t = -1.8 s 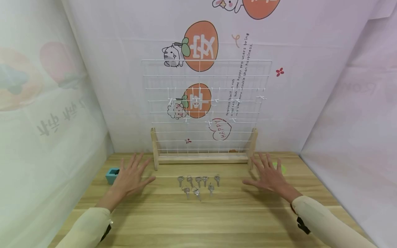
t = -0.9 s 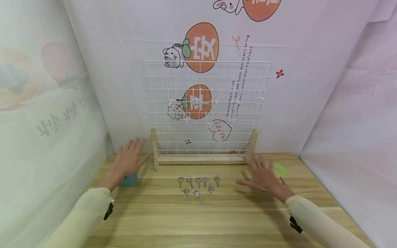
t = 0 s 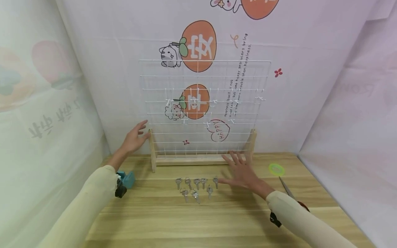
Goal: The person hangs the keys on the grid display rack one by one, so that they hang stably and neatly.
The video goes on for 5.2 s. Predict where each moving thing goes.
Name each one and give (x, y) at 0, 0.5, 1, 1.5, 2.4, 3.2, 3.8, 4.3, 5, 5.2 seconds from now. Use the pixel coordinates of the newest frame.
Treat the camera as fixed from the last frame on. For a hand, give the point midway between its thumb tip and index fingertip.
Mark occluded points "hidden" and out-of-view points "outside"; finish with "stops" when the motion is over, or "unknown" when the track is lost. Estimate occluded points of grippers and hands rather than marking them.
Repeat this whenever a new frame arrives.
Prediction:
silver key with ring: (178, 183) (178, 183) (178, 183) (178, 183) (178, 183) (176, 184) (175, 177) (172, 163) (170, 123) (168, 118)
right hand: (225, 168) (209, 168) (199, 168) (191, 172) (186, 181) (182, 179) (178, 173) (176, 157) (174, 114) (172, 108)

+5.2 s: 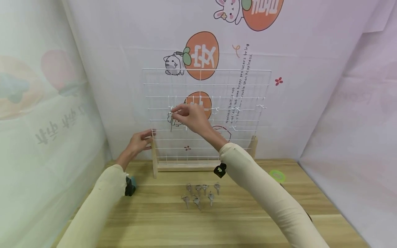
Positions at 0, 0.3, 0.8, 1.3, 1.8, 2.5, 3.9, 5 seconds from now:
right hand: (175, 115) (175, 113) (180, 113) (191, 130) (193, 152) (195, 168) (192, 185) (193, 184)

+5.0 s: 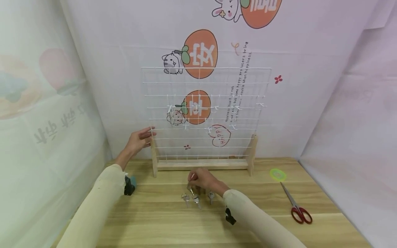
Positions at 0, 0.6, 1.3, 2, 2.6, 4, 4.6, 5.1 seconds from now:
silver key with ring: (190, 189) (189, 178) (194, 144) (196, 119) (195, 116) stops
right hand: (193, 183) (194, 173) (199, 139) (202, 113) (201, 111) (204, 129) (208, 153) (210, 165)

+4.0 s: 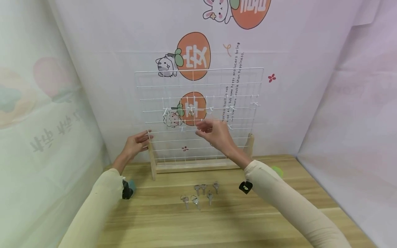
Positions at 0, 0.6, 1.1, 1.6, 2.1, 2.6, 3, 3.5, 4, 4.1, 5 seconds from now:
silver key with ring: (197, 189) (197, 189) (197, 189) (197, 189) (197, 189) (197, 189) (199, 191) (199, 190) (201, 182) (201, 180) (207, 148)
right hand: (200, 130) (204, 153) (207, 165) (207, 178) (204, 184) (203, 187) (203, 187) (202, 183) (205, 176) (206, 174) (211, 141)

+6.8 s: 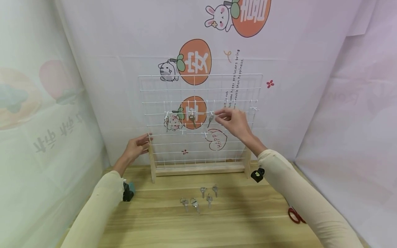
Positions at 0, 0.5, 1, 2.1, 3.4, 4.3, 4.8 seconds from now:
silver key with ring: (203, 191) (203, 191) (203, 191) (203, 191) (203, 190) (209, 179) (217, 165)
right hand: (220, 117) (219, 128) (219, 144) (213, 170) (209, 187) (213, 173) (221, 160)

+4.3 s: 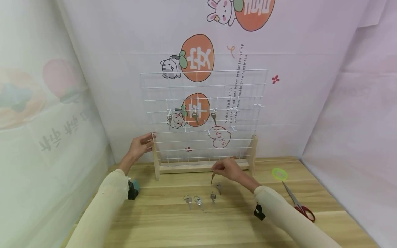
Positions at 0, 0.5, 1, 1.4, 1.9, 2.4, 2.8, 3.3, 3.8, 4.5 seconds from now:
silver key with ring: (213, 178) (221, 164) (227, 144) (233, 129) (238, 117) stops
right hand: (217, 171) (225, 159) (232, 140) (239, 124) (245, 112) (245, 112) (246, 111) (245, 121) (241, 140) (235, 166)

